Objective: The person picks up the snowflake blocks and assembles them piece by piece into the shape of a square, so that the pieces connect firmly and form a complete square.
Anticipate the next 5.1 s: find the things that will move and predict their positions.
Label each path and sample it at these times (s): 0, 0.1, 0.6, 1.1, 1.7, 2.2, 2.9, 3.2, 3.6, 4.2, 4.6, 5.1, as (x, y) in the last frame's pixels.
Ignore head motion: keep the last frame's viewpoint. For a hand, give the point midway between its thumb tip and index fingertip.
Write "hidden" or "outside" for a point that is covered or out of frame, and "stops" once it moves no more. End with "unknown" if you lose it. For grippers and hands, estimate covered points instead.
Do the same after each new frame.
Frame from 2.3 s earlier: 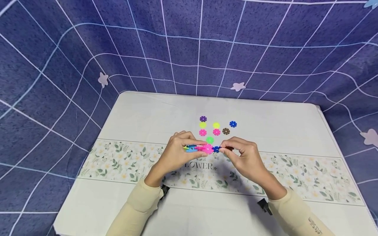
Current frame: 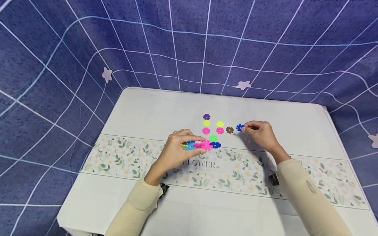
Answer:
multicolored snowflake block chain: (197, 145) (196, 144) (198, 145) (200, 145) (202, 147) (208, 156) (209, 156) (209, 156) (213, 152) (213, 154) (206, 155) (200, 155)
dark blue snowflake block: (216, 145) (216, 144) (218, 144) (219, 142) (217, 142) (213, 145) (214, 147) (214, 147) (215, 146) (214, 146) (207, 143) (199, 139)
blue snowflake block: (240, 128) (240, 129) (236, 142) (228, 147) (225, 147) (222, 148) (222, 149) (221, 149) (224, 147) (223, 148) (216, 145) (209, 140)
left hand: (201, 146) (201, 146) (203, 146) (204, 144) (206, 146) (207, 147) (208, 149) (208, 148) (212, 148) (213, 149) (206, 146) (197, 141)
right hand: (238, 129) (238, 131) (235, 144) (227, 149) (225, 149) (222, 150) (220, 150) (219, 149) (222, 148) (222, 149) (218, 140) (228, 128)

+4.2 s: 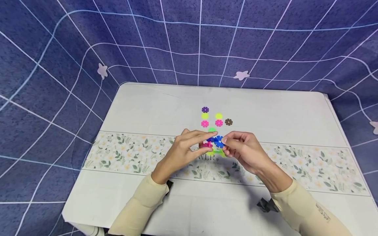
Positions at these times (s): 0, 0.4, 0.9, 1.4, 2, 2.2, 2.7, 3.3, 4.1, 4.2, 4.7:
multicolored snowflake block chain: (210, 148) (203, 149) (197, 149) (198, 148) (199, 147) (201, 148) (200, 151) (204, 153) (199, 150) (199, 148) (194, 144)
dark blue snowflake block: (211, 140) (204, 137) (196, 133) (196, 132) (198, 131) (201, 131) (200, 133) (201, 134) (202, 133) (201, 133) (195, 131)
blue snowflake block: (219, 142) (213, 138) (205, 134) (206, 133) (208, 132) (211, 133) (210, 134) (211, 134) (211, 134) (210, 134) (203, 132)
brown snowflake block: (229, 122) (229, 122) (228, 122) (228, 122) (228, 130) (224, 134) (220, 135) (219, 135) (219, 135) (218, 134) (212, 131)
left hand: (210, 143) (202, 140) (194, 135) (195, 135) (197, 133) (199, 133) (198, 134) (199, 135) (198, 132) (197, 133) (190, 132)
right hand: (219, 143) (215, 134) (227, 120) (226, 122) (227, 130) (225, 136) (221, 137) (219, 137) (219, 136) (218, 136) (219, 116)

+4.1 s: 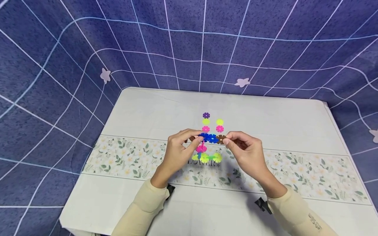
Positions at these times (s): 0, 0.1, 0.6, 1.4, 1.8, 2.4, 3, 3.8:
multicolored snowflake block chain: (201, 154) (201, 153) (196, 149) (190, 147) (190, 147) (197, 146) (199, 145) (196, 148)
dark blue snowflake block: (204, 138) (203, 138) (197, 136) (191, 134) (191, 134) (198, 133) stops
blue snowflake block: (213, 139) (212, 139) (205, 136) (199, 135) (199, 135) (205, 134) (207, 138) (204, 137)
brown snowflake block: (221, 140) (220, 139) (214, 135) (209, 134) (208, 134) (215, 133) (217, 137) (213, 137)
yellow snowflake block: (220, 122) (220, 122) (220, 122) (220, 121) (224, 122) (229, 135) (226, 139) (222, 139)
left hand: (199, 136) (199, 137) (192, 136) (186, 135) (186, 134) (192, 134) stops
right hand: (221, 141) (220, 141) (221, 121) (217, 122) (221, 119) (226, 133) (222, 137) (220, 137)

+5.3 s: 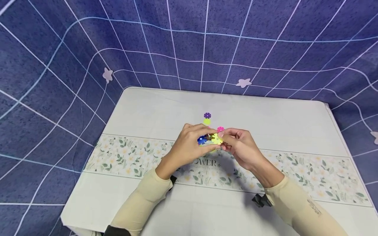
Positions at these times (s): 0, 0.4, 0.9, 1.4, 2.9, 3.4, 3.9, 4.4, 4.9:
multicolored snowflake block chain: hidden (198, 154) (189, 156) (189, 155) (198, 157) (200, 157) (192, 154) stops
blue snowflake block: (202, 140) (194, 140) (183, 141) (184, 141) (193, 142) (195, 141) (187, 138) stops
brown snowflake block: (210, 137) (201, 137) (192, 138) (192, 137) (202, 140) (203, 140) (194, 136) (198, 136) (198, 137)
yellow snowflake block: (217, 139) (209, 138) (199, 139) (200, 138) (210, 141) (212, 141) (203, 137) stops
pink snowflake block: (220, 129) (220, 129) (220, 130) (220, 131) (219, 141) (220, 141) (212, 137) stops
left hand: (215, 140) (206, 139) (197, 140) (197, 139) (207, 142) (209, 142) (201, 139) stops
right hand: (214, 136) (213, 130) (214, 131) (216, 130) (219, 142) (219, 142) (219, 128) (210, 137) (211, 138)

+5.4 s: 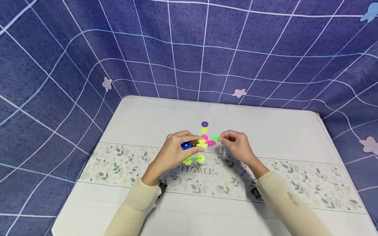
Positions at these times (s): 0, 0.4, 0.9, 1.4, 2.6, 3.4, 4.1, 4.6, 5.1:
multicolored snowflake block chain: (191, 160) (193, 159) (198, 159) (203, 161) (202, 160) (207, 165) (206, 166) (205, 164) (210, 161)
dark blue snowflake block: hidden hidden hidden hidden (190, 147) (188, 153) (185, 158) (184, 159) (188, 157)
brown snowflake block: (194, 143) (195, 142) (196, 140) (198, 143) hidden hidden (186, 152) (184, 151) (187, 148)
yellow snowflake block: (202, 144) (203, 142) (205, 140) (206, 143) hidden hidden (185, 148) (182, 147) (185, 143)
pink snowflake block: (211, 143) (213, 142) (214, 139) (215, 142) (211, 145) (206, 145) (185, 141) (182, 139) (184, 134)
green snowflake block: (216, 138) (225, 142) (222, 147) (221, 147) (217, 150) (214, 149) (193, 144) (190, 141) (192, 136)
pink snowflake block: (204, 137) (204, 137) (204, 137) (204, 137) (204, 137) (204, 137) (204, 137) (204, 136) (217, 128)
left hand: (199, 145) (200, 144) (202, 143) (203, 144) (204, 145) (202, 146) (182, 143) (178, 140) (180, 136)
right hand: (216, 140) (226, 141) (221, 148) (219, 148) (215, 151) (211, 149) (208, 133) (201, 139) unknown

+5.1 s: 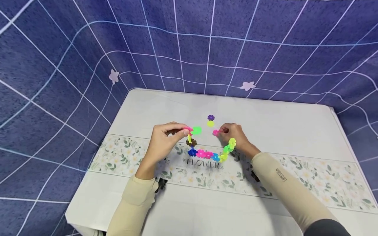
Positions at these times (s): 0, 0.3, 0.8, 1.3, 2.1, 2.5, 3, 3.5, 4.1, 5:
multicolored snowflake block chain: (214, 157) (217, 156) (222, 158) (222, 159) (220, 160) (217, 156) (204, 162) (209, 169) (211, 166) (213, 156)
dark blue snowflake block: (193, 152) (195, 152) (202, 153) (202, 154) (200, 151) (197, 146) (182, 155) (188, 161) (189, 159) (195, 151)
brown snowflake block: (192, 143) (194, 142) (202, 144) (202, 145) (202, 143) (194, 145) (183, 147) (190, 154) (190, 151) hidden
yellow snowflake block: (190, 138) (193, 137) (200, 140) (202, 142) (202, 139) hidden hidden hidden hidden hidden
pink snowflake block: (188, 129) (192, 128) (200, 131) (202, 134) (203, 131) (201, 126) (178, 133) (185, 140) (185, 138) (193, 136)
green snowflake block: (197, 130) (200, 129) (209, 132) (210, 136) (212, 134) (210, 126) (187, 134) (194, 141) (194, 138) (201, 138)
pink snowflake block: (223, 123) (233, 118) (225, 130) (223, 137) (222, 133) (220, 128) (197, 134) (201, 140) (202, 137) (211, 137)
yellow snowflake block: (211, 124) (211, 124) (211, 124) (211, 124) (211, 124) (211, 124) (211, 124) (209, 123) (217, 129) (221, 139)
left hand: (185, 131) (188, 129) (196, 132) (199, 135) (202, 132) (208, 127) (186, 134) (192, 142) (193, 139) (200, 139)

